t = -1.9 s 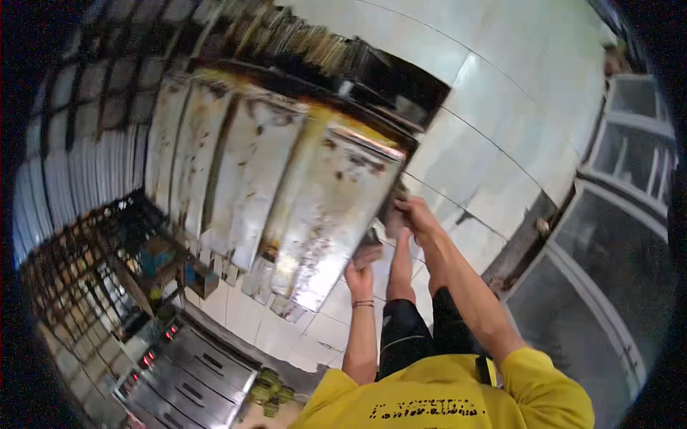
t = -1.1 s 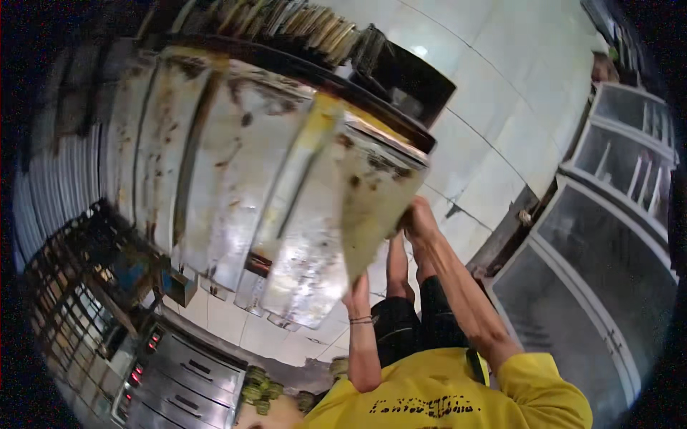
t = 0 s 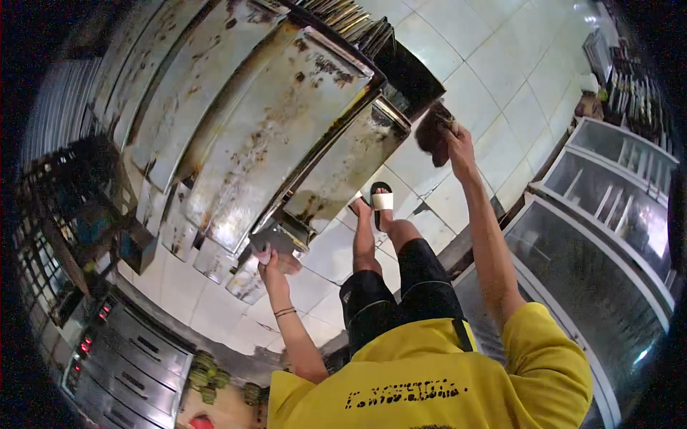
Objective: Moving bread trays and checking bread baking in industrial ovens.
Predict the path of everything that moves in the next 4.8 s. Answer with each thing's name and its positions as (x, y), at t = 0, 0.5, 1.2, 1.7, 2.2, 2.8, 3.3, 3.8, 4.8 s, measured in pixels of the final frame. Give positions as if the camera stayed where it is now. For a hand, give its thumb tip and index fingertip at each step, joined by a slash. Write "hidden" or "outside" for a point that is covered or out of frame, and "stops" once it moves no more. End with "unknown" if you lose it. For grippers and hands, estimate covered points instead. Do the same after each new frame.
grey and pink cloth pot holder: (274, 246) (284, 227) (303, 283) (387, 286) (381, 246) (341, 240) (334, 221) (370, 247) (330, 218)
grey and pink cloth pot holder: (435, 133) (386, 139) (417, 157) (480, 90) (440, 122) (385, 149) (382, 162) (418, 134) (433, 117)
narrow metal loaf pan lid: (343, 167) (329, 168) (351, 192) (422, 116) (375, 153) (338, 174) (459, 55) stops
narrow metal loaf pan lid: (249, 281) (249, 281) (249, 281) (249, 281) (249, 281) (249, 281) (249, 281) (249, 281) (388, 170)
left hand: (273, 252)/(275, 248) (281, 219)/(279, 218) (301, 286)/(290, 286) (382, 288)/(371, 291) (386, 249)/(373, 246) (337, 241)/(330, 236) (337, 216)/(326, 212) (355, 245)/(351, 245) (329, 218)/(326, 216)
right hand: (443, 128)/(436, 132) (384, 128)/(383, 120) (410, 158)/(408, 151) (477, 87)/(475, 88) (440, 127)/(437, 129) (387, 151)/(387, 149) (381, 150)/(378, 150) (415, 127)/(409, 130) (428, 111)/(423, 108)

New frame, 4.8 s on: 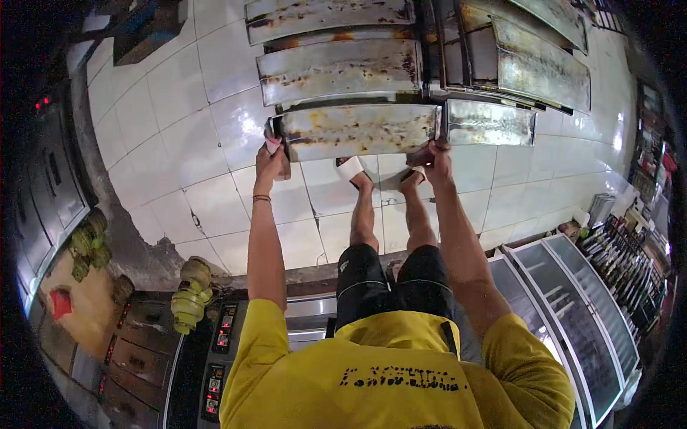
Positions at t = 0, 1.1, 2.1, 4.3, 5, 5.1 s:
grey and pink cloth pot holder: (277, 150) (273, 157) (253, 215) (291, 108) (302, 60) (314, 53)
grey and pink cloth pot holder: (427, 154) (457, 175) (455, 144) (495, 100) (475, 158) (465, 158)
wide stained metal pan lid: (541, 70) (541, 70) (541, 70) (416, 57) (428, 35) (428, 35)
narrow metal loaf pan lid: (491, 122) (491, 122) (470, 123) (532, 128) stops
narrow metal loaf pan lid: (360, 131) (386, 136) (396, 125) stops
left hand: (276, 149)/(275, 146) (274, 154)/(276, 154) (274, 214)/(272, 211) (301, 123)/(298, 119) (276, 59)/(283, 48) (283, 51)/(297, 39)
right hand: (429, 146)/(427, 141) (462, 168)/(464, 157) (477, 143)/(479, 146) (494, 95)/(499, 89) (488, 157)/(483, 154) (486, 167)/(480, 159)

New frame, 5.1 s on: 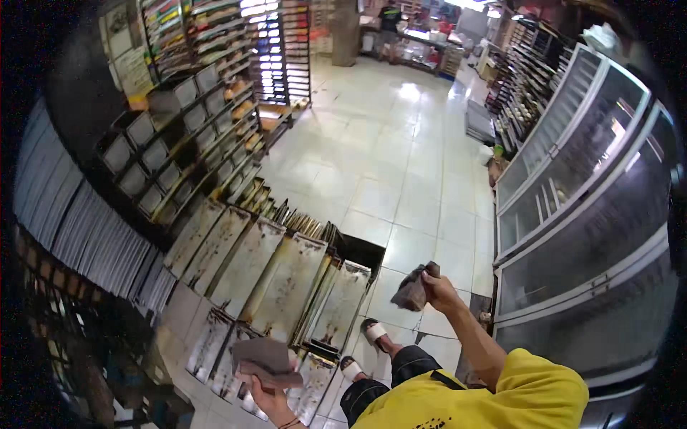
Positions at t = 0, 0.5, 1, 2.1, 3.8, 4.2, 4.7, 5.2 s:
grey and pink cloth pot holder: (266, 363) (275, 284) (282, 297) outside outside outside outside (180, 390)
grey and pink cloth pot holder: (414, 287) (414, 296) (411, 334) (279, 357) (192, 408) outside (155, 415) (175, 374)
left hand: (250, 379)/(249, 364) (261, 291)/(269, 280) (270, 304)/(282, 297) outside outside outside (159, 426)/(154, 413) (170, 384)/(171, 378)
right hand: (428, 270)/(420, 273) (441, 291)/(427, 280) (443, 345)/(435, 331) (290, 339)/(270, 342) (198, 397)/(182, 384) outside (172, 334)/(162, 341) (345, 407)/(339, 396)

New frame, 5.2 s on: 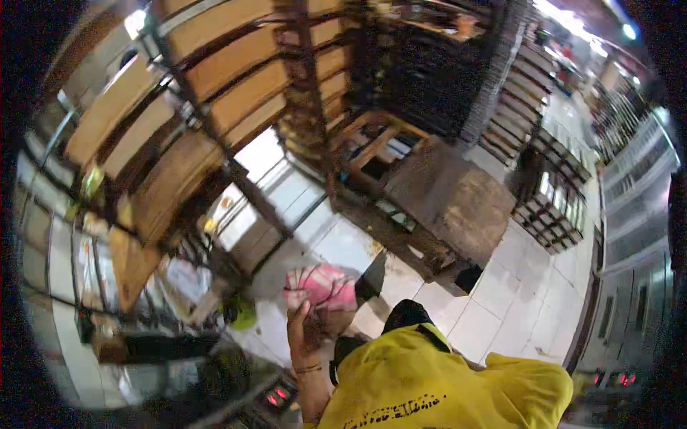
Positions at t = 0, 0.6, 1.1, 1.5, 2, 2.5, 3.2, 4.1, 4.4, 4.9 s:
grey and pink cloth pot holder: (322, 311) (310, 295) (334, 279) (354, 254) (350, 246) (352, 255) (351, 251) (407, 242) (454, 311) (464, 370)
grey and pink cloth pot holder: (320, 290) (312, 274) (337, 259) (366, 238) (360, 235) (362, 246) (365, 249) (414, 258) (457, 325) (462, 383)
left hand: (308, 304)/(311, 296) (298, 283)/(303, 274) (322, 263)/(327, 256) (348, 249)/(355, 242) (363, 239)/(367, 228) (348, 248)/(354, 239) (352, 237)/(359, 230) (410, 240)/(412, 250) (465, 309)/(467, 317) (475, 366)/(478, 371)
right hand: (444, 346)/(438, 334) (390, 343)/(375, 336) (448, 326)/(442, 329) (483, 184)/(478, 183) (484, 61)/(489, 58) (485, 54)/(494, 56) (494, 44)/(487, 40) outside outside outside

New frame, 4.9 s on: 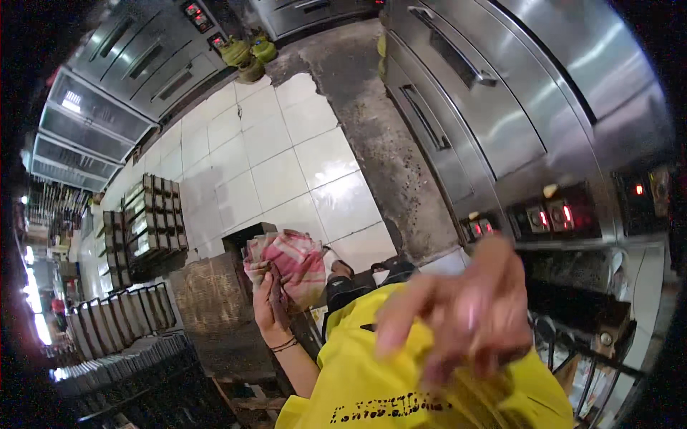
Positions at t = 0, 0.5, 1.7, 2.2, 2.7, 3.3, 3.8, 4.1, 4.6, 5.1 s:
grey and pink cloth pot holder: (278, 281) (253, 306) (226, 242) (231, 215) (223, 219) (212, 230) (208, 235) (214, 221) (214, 149) (250, 145)
grey and pink cloth pot holder: (288, 265) (259, 292) (231, 220) (220, 191) (217, 202) (198, 168) (240, 152) (259, 135) (285, 110) (296, 110)
left hand: (265, 280)/(267, 268) (241, 307)/(245, 292) (230, 241)/(217, 228) (209, 225)/(215, 208) (212, 221)/(211, 203) (209, 254)/(198, 242) (200, 256)/(194, 248) (201, 230)/(207, 219) (202, 139)/(209, 133) (258, 127)/(258, 117)
right hand: (457, 353)/(460, 288) (363, 279)/(346, 264) (374, 206)/(374, 206) (245, 198)/(231, 193) (240, 203)/(230, 203) (201, 144)/(196, 149) (246, 124)/(238, 133) (265, 102)/(254, 106) (299, 87)/(284, 91) (338, 103)/(324, 93)

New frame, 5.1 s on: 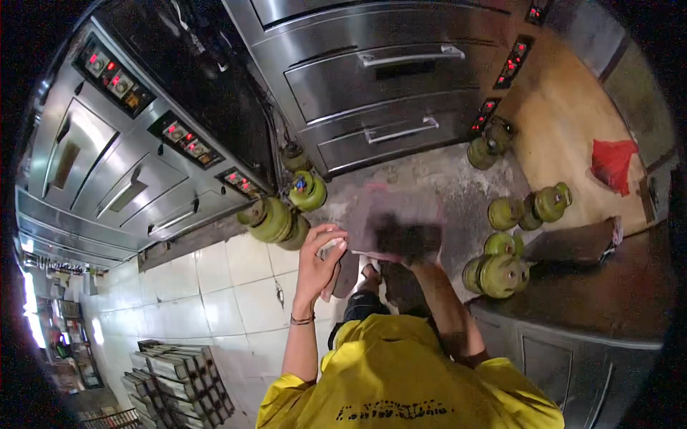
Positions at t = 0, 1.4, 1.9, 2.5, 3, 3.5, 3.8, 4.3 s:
grey and pink cloth pot holder: (340, 270) (418, 297) (414, 332) (385, 294) (325, 160) (372, 224) (382, 224) (370, 252)
grey and pink cloth pot holder: (396, 223) (413, 154) (406, 151) (427, 202) (407, 108) (402, 140) (400, 154) (397, 171)
steel oven door with handle: (395, 137) (387, 176) (409, 161) (409, 167) (392, 195) stops
left hand: (351, 246)/(351, 231) (412, 297)/(415, 293) (418, 338)/(418, 331) (393, 295)/(401, 293) (332, 155)/(340, 160) (381, 220)/(374, 214) (393, 230)/(385, 224) (361, 246)/(369, 248)
right hand: (452, 232)/(434, 209) (399, 153)/(393, 147) (399, 153)/(402, 154) (409, 201)/(407, 193) (409, 92)/(401, 100) (378, 141)/(382, 140) (389, 134)/(390, 132) (400, 178)/(393, 170)

